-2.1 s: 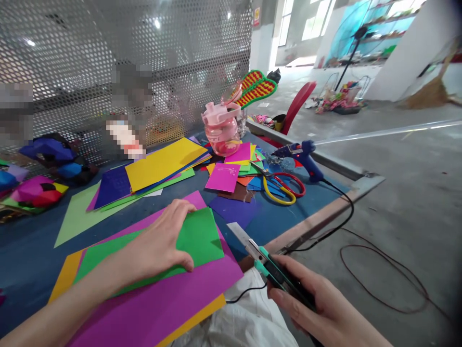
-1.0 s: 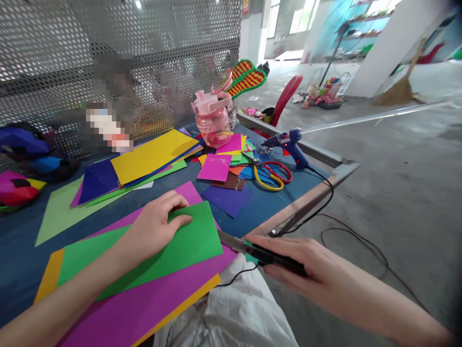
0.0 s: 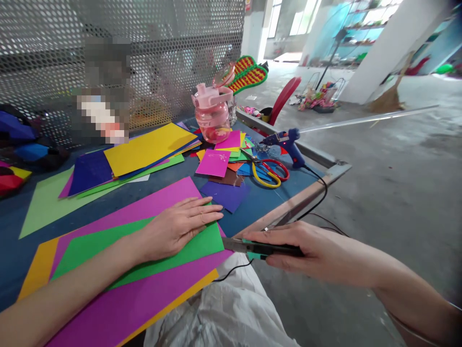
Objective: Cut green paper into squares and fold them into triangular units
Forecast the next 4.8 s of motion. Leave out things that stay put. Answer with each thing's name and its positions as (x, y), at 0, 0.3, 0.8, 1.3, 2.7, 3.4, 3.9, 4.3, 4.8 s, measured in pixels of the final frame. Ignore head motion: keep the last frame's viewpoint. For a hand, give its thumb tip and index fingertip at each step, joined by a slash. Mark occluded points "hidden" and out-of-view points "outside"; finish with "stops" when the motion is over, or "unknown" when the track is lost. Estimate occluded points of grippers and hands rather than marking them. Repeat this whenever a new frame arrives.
black and teal utility knife: (261, 249) (255, 257) (254, 263) (252, 277) (233, 282) (221, 299) (206, 305) (221, 265) (220, 264)
bright green paper sheet: (148, 246) (144, 246) (140, 248) (128, 253) (121, 282) (120, 279) (119, 276) (140, 254) (131, 268)
large magenta paper sheet: (141, 268) (141, 268) (141, 268) (123, 284) (109, 298) (96, 305) (96, 305) (128, 263) (128, 267)
large golden yellow paper sheet: (40, 268) (40, 268) (40, 268) (29, 281) outside outside outside outside outside
large red-orange paper sheet: hidden hidden hidden hidden (17, 272) (17, 272) (17, 272) (154, 306) (181, 284)
left hand: (204, 228)/(226, 221) (208, 237)/(227, 216) (209, 236)/(227, 216) (209, 236)/(226, 216) (192, 224)/(199, 201) (192, 224)/(200, 200) (191, 221)/(199, 198) (199, 200)/(202, 181) (180, 230)/(199, 214)
right hand: (269, 261)/(235, 236) (260, 267)/(228, 241) (258, 274)/(230, 248) (249, 287)/(227, 255) (232, 293)/(211, 257) (221, 311)/(198, 274) (210, 320)/(183, 284) (221, 279)/(204, 248) (220, 275)/(204, 243)

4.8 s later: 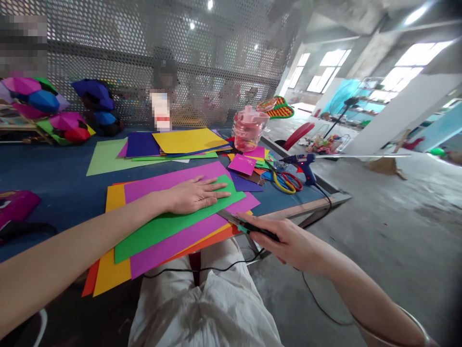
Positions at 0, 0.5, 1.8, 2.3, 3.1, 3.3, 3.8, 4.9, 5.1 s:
black and teal utility knife: (251, 227) (249, 239) (279, 217) (279, 218) (257, 229) (249, 235) (247, 237) (230, 243) (224, 245)
right hand: (253, 233)/(238, 213) (252, 247)/(234, 226) (277, 221)/(268, 204) (277, 223)/(268, 206) (255, 235)/(241, 215) (248, 240)/(235, 222) (246, 242)/(229, 221) (230, 247)/(211, 227) (227, 253)/(207, 232)

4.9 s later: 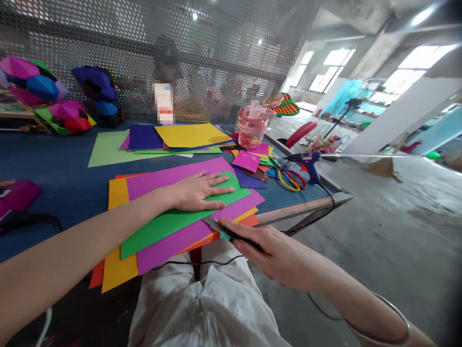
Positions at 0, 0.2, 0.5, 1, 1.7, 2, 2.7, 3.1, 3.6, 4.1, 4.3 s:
black and teal utility knife: (237, 238) (232, 240) (230, 240) (226, 242) (221, 244) (221, 243) (211, 255) (203, 256) (194, 257) stops
right hand: (238, 243)/(218, 223) (235, 248)/(214, 227) (233, 245)/(211, 225) (230, 248)/(209, 228) (225, 250)/(205, 227) (224, 248)/(203, 226) (214, 261)/(194, 235) (207, 263)/(185, 238) (195, 265)/(174, 240) stops

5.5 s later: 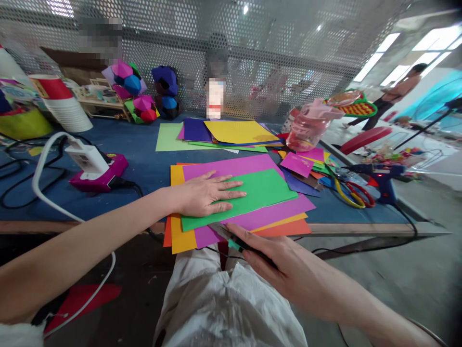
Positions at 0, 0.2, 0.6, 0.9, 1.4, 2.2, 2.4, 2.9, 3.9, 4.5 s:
black and teal utility knife: (244, 246) (244, 246) (254, 233) (260, 231) (261, 233) (261, 242) (257, 238) (254, 244) hidden (321, 177)
bright green paper sheet: (238, 199) (238, 199) (241, 190) (248, 187) (250, 188) stops
large magenta paper sheet: (241, 196) (241, 196) (241, 188) (247, 185) stops
large golden yellow paper sheet: (178, 216) (178, 216) (191, 209) (199, 206) (203, 204) stops
large red-orange paper sheet: (285, 228) (285, 228) (240, 221) (234, 215) (237, 220) stops
left hand: (232, 209)/(247, 196) (232, 211)/(246, 196) (242, 203)/(252, 189) (242, 201)/(254, 192) (242, 209)/(253, 196) (240, 208)/(252, 196) (240, 208)/(251, 196) (240, 207)/(252, 196) (240, 207)/(253, 197) (242, 215)/(242, 176)
right hand: (245, 257)/(227, 224) (245, 256)/(226, 226) (257, 242)/(237, 216) (264, 236)/(244, 213) (265, 238)/(244, 216) (266, 248)/(245, 223) (262, 246)/(242, 222) (258, 250)/(237, 226) unknown

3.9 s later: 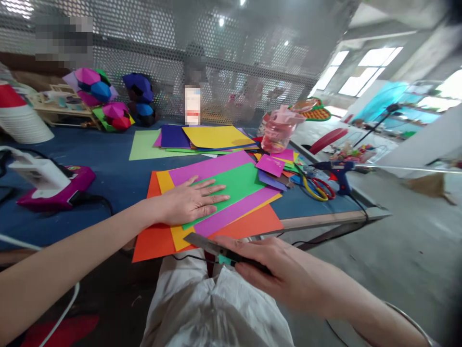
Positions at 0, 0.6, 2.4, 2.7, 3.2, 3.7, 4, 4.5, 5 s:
black and teal utility knife: hidden (290, 176) (293, 187) stops
bright green paper sheet: (224, 191) (228, 191) (197, 177) (198, 174) (197, 173) (199, 168) (197, 163) (195, 164) (199, 157)
left hand: (218, 210)/(231, 199) (220, 218)/(219, 179) (222, 200)/(222, 172) (221, 188)/(223, 177) (209, 189)/(220, 185) (220, 190)/(221, 195) (213, 183)/(220, 172) (210, 183)/(215, 187) (218, 181)/(219, 179)

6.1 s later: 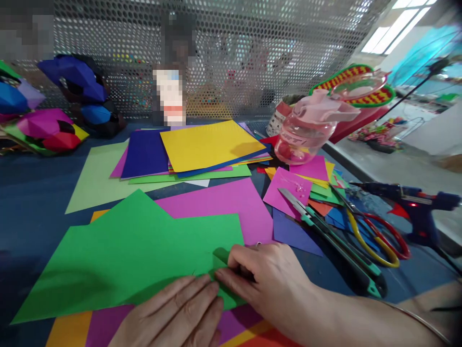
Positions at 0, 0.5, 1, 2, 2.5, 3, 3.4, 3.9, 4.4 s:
bright green paper sheet: (155, 255) (156, 255) (156, 255) (156, 254) (157, 252) (161, 257) (169, 255) (169, 253) (163, 257)
left hand: (202, 316)/(225, 306) (198, 316)/(223, 298) (195, 315)/(218, 296) (192, 319)/(227, 297) (193, 321)/(226, 302) (193, 318)/(235, 303) (193, 317)/(238, 307) (196, 318)/(236, 301) (198, 319)/(233, 298)
right hand: (220, 271)/(237, 278) (223, 271)/(232, 269) (223, 269)/(225, 258) (226, 268)/(227, 262) (231, 271)/(228, 264) (243, 285)/(243, 262) (249, 296)/(253, 260) (253, 289)/(248, 261) (254, 289)/(249, 260)

